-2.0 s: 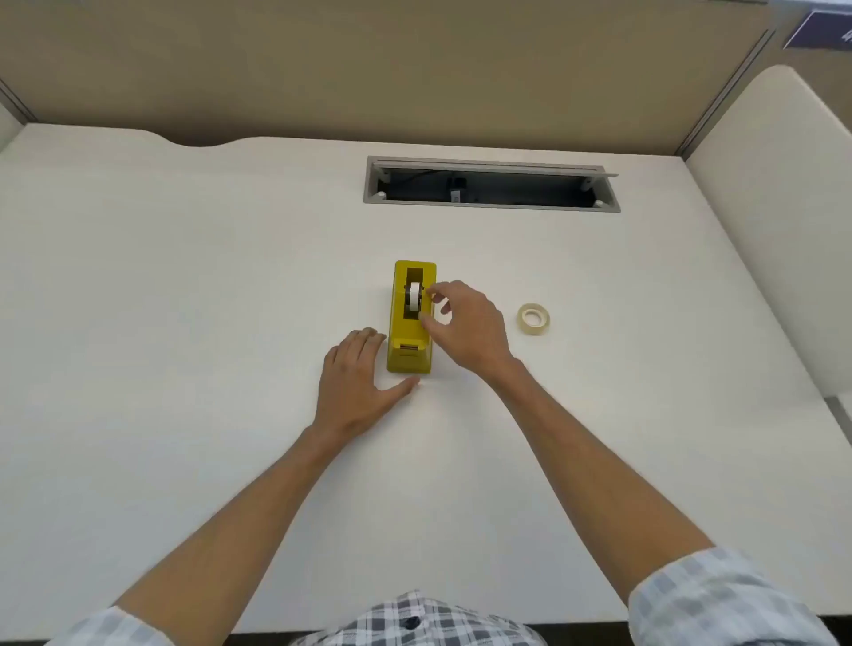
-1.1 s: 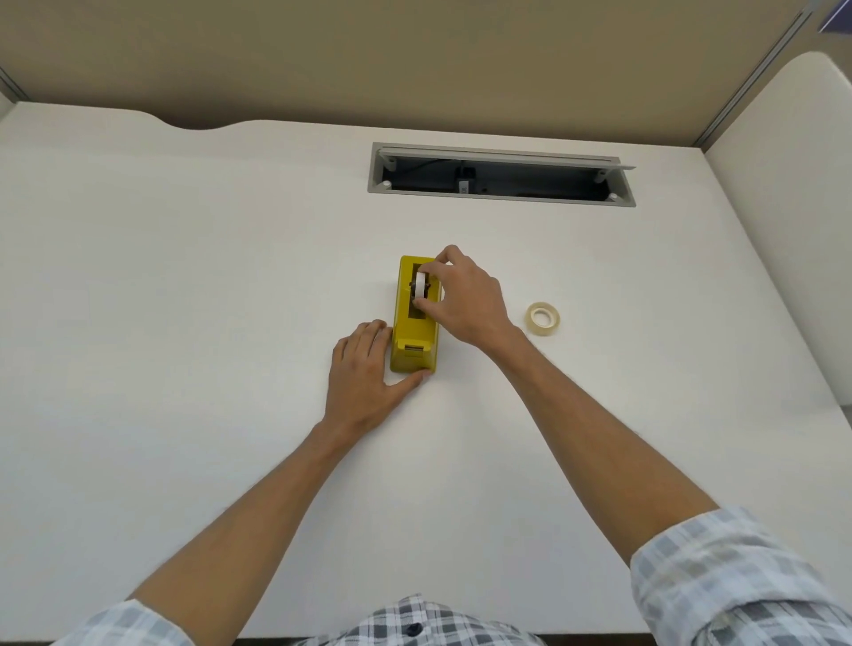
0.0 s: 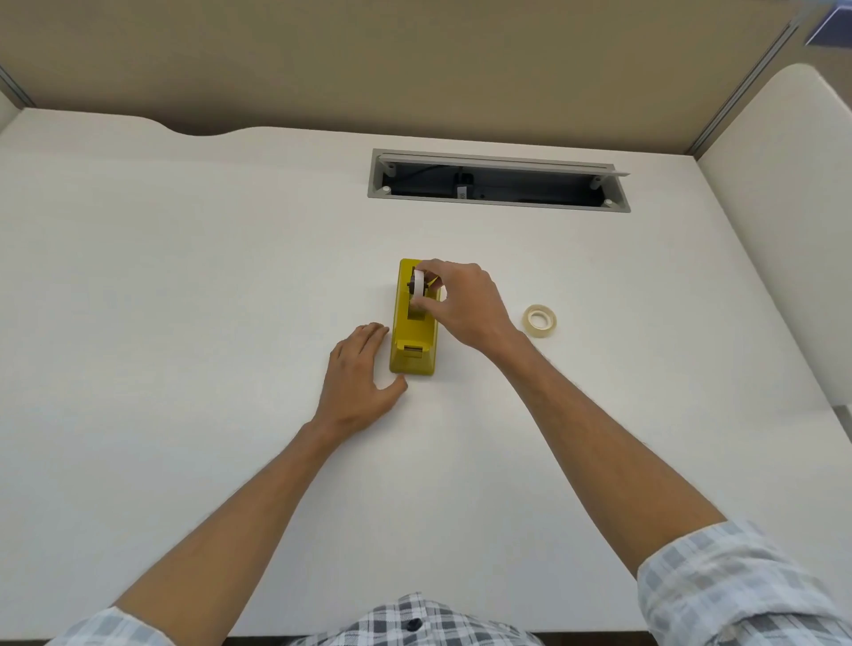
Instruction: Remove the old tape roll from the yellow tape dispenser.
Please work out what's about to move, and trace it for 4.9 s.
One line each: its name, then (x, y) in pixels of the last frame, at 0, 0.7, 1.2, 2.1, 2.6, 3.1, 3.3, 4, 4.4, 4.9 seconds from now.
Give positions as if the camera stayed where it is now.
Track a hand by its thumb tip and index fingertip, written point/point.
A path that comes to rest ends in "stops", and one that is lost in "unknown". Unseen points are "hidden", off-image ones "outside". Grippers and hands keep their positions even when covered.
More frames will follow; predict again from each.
white empty tape core: (418, 284) (425, 325) (444, 344) (457, 359) (455, 360) (456, 349) (454, 346) (455, 342) (420, 343) (355, 361)
black plastic spindle: (411, 285) (416, 324) (434, 343) (445, 355) (443, 355) (449, 348) (465, 348) (465, 346) (469, 347) (478, 348)
left hand: (400, 375)/(385, 329) (424, 334)/(424, 309) (431, 352)/(434, 329) (437, 361)/(443, 337) (435, 361)/(443, 339) (445, 355)/(444, 334) (444, 350)/(445, 332) (452, 352)/(449, 334) (425, 351)/(412, 327) (363, 373)/(353, 345)
right hand: (414, 298)/(420, 266) (421, 344)/(419, 312) (435, 369)/(438, 326) (449, 383)/(456, 344) (448, 385)/(456, 344) (461, 369)/(464, 335) (459, 366)/(463, 332) (470, 348)/(465, 331) (477, 351)/(475, 333) (486, 351)/(483, 331)

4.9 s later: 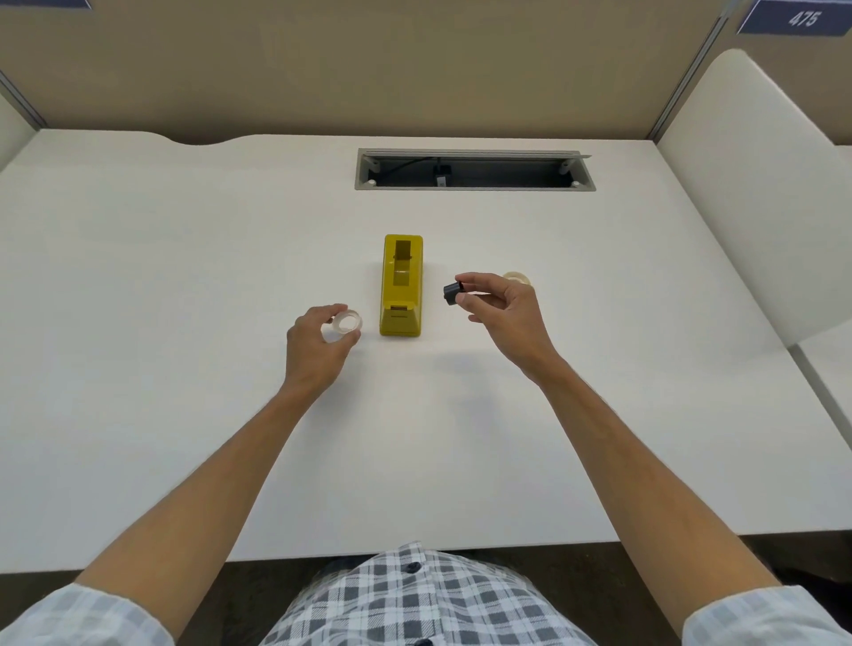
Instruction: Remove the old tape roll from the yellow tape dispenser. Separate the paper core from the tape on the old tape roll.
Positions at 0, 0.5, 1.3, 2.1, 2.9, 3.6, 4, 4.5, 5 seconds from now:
white empty tape core: (347, 322) (329, 328) stops
black plastic spindle: (453, 293) (454, 298) (448, 292) (446, 287) (454, 279) (450, 287) (449, 287) (444, 283) (440, 281)
cream new tape roll: (518, 280) (518, 280) (518, 280) (512, 284) (482, 276) (464, 286) stops
left hand: (355, 332)/(346, 310) (335, 342)/(328, 314) (449, 302)/(449, 278) (442, 300)/(449, 273) (447, 288)/(448, 264) (442, 295)/(446, 273) (441, 295)/(449, 271) (439, 291)/(445, 263) (432, 282)/(451, 251)
right hand: (461, 297)/(457, 280) (462, 303)/(457, 287) (460, 296)/(455, 287) (503, 296)/(519, 267) (484, 276)/(482, 267) (463, 305)/(465, 269) (461, 309)/(464, 266) (455, 303)/(458, 263) (458, 300)/(464, 262)

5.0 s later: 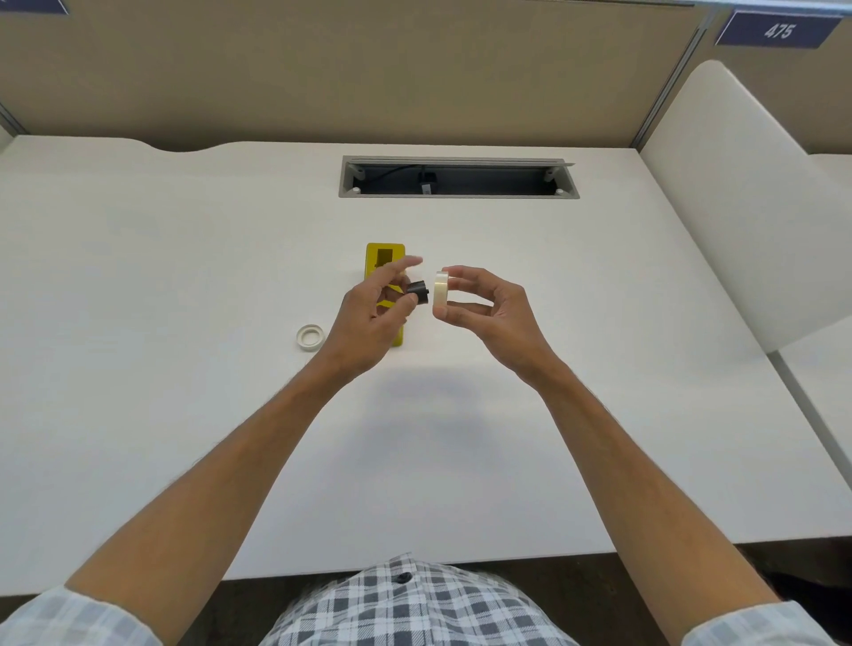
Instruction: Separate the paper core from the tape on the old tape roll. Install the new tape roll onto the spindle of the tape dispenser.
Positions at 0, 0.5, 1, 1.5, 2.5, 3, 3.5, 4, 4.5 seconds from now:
black plastic spindle: (417, 292) (414, 290) (420, 293) (417, 293) (414, 287) (393, 276) (386, 264) stops
cream new tape roll: (441, 294) (441, 298) (435, 298) (427, 295) (405, 288) (384, 276) (377, 262) stops
left hand: (409, 292)/(428, 261) (412, 295)/(409, 284) (417, 302)/(420, 282) (412, 296)/(419, 287) (397, 291)/(402, 278) (376, 280)/(380, 268) (368, 263)/(374, 257) (379, 272)/(379, 260) (385, 268)/(380, 245)
right hand: (435, 311)/(442, 272) (433, 317)/(443, 281) (427, 316)/(440, 280) (422, 315)/(429, 273) (425, 291)/(414, 276) (396, 285)/(392, 268) (388, 270)/(385, 260) stops

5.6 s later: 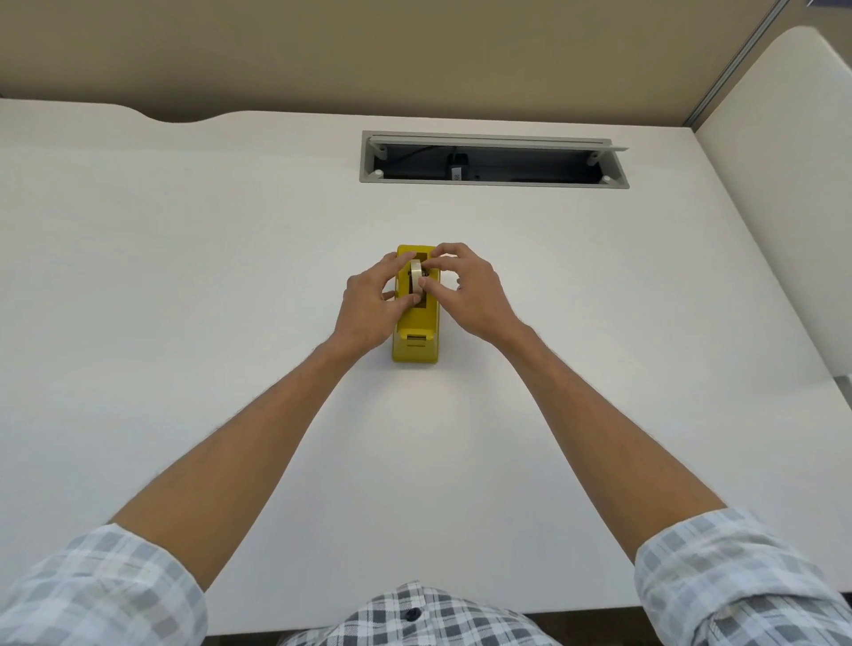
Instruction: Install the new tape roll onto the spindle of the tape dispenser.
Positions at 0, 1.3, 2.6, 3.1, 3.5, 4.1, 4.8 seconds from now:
right hand: (423, 279)/(420, 269) (418, 259)/(426, 274) (425, 276)/(425, 273) (421, 272)/(424, 271) (421, 276)/(423, 269) (424, 279)/(423, 270) (426, 272)/(423, 267)

